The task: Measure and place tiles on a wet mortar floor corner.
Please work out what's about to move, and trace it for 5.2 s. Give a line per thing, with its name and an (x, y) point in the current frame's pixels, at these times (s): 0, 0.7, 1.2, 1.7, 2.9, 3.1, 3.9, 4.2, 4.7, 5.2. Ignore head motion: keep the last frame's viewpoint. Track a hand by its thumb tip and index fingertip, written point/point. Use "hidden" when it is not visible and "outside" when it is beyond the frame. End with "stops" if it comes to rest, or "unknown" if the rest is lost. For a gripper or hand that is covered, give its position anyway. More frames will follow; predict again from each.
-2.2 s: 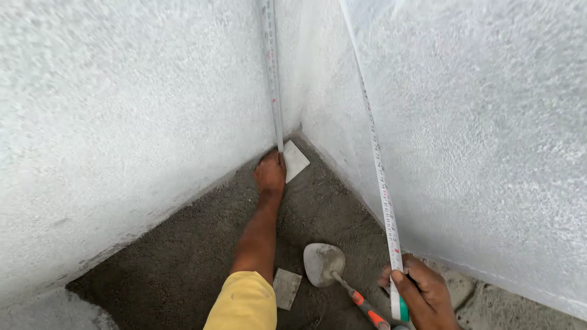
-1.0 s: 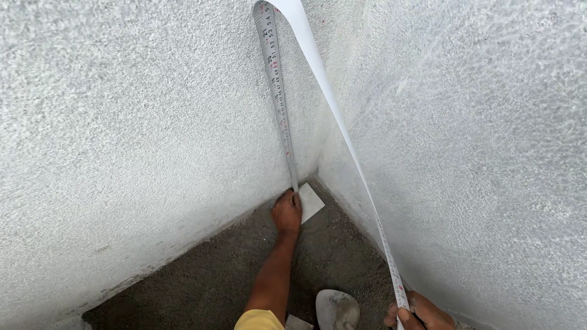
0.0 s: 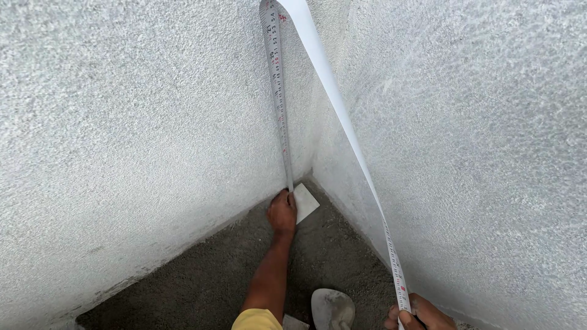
green and white tape measure: (404, 303) (400, 300) (397, 300) (394, 298) (401, 303) (401, 302) (397, 299) (395, 296) (385, 302) (387, 304)
right hand: (402, 307)/(400, 296) (397, 302)/(396, 298) (395, 300)/(397, 302) (391, 299)/(390, 298) (396, 301)/(397, 308) (397, 301)/(396, 304) (399, 298)/(395, 288) (396, 292)/(392, 294) unknown

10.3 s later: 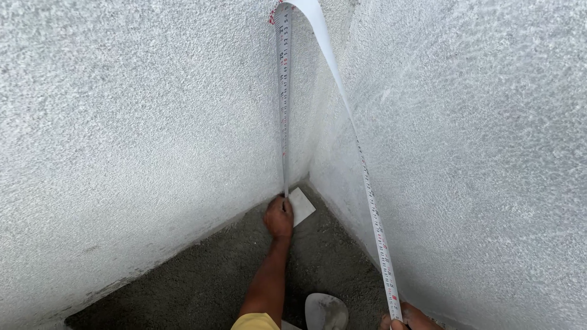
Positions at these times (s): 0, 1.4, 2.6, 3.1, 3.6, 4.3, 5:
green and white tape measure: (395, 310) hidden hidden hidden hidden outside outside
trowel with orange handle: (327, 313) (327, 313) (354, 210) (332, 181) (320, 182) (332, 181) (330, 189)
left hand: (285, 199)/(285, 203) (295, 296)/(302, 294) (295, 216)/(303, 192) (299, 213)/(306, 193) (297, 218)/(305, 198) (299, 217)/(304, 201) outside
right hand: (397, 307)/(393, 307) outside (330, 211)/(330, 203) (318, 189)/(315, 179) (319, 190)/(316, 178) (311, 193)/(305, 181) (306, 191)/(302, 182)

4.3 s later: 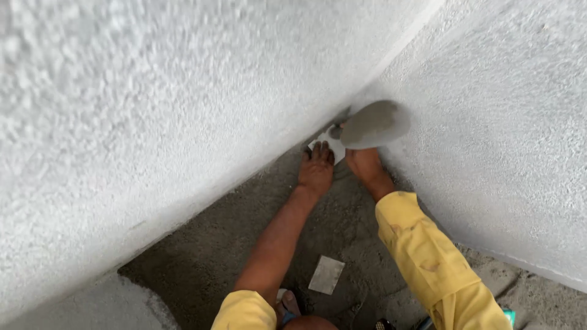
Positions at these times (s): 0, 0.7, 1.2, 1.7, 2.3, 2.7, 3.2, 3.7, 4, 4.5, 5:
trowel with orange handle: (369, 126) (377, 134) (364, 122) (359, 119) (355, 118) (322, 244) (293, 234) (286, 215) (291, 214) (294, 221) (339, 240)
left hand: (324, 169)/(328, 152) (313, 296)/(317, 289) (312, 297)/(318, 287) (308, 294)/(314, 288) (306, 294)/(312, 288) (289, 284)/(294, 276) (297, 291)/(300, 284) (296, 291)/(299, 284) (296, 290)/(300, 284) (295, 290)/(300, 284) (286, 288)/(292, 282)
right hand: (341, 141)/(335, 128) (343, 140)/(339, 129) (341, 133)/(335, 125) (343, 134)/(338, 124) (338, 137)/(338, 131) (312, 225)/(304, 209) (300, 209)/(289, 200) (302, 200)/(290, 191) (303, 198)/(291, 190) (306, 205)/(293, 193) (370, 266)/(372, 259)

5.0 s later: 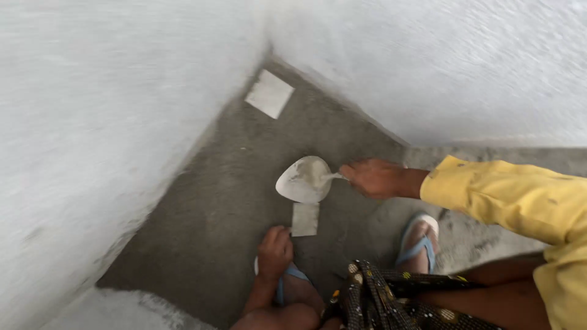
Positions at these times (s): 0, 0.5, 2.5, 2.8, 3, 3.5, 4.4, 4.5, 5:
green and white tape measure: (414, 199) (414, 199) (488, 198) (413, 246) (380, 236) (364, 215) (326, 182) (323, 178) (317, 168)
trowel with orange handle: (316, 178) (325, 197) stops
left hand: (285, 240)/(287, 232) (293, 241)/(295, 236) (237, 146)/(238, 144) (244, 143)/(245, 142) (253, 133)/(250, 131) (239, 113)/(241, 115) stops
right hand: (349, 188)/(349, 181) (462, 215)/(471, 196) unknown

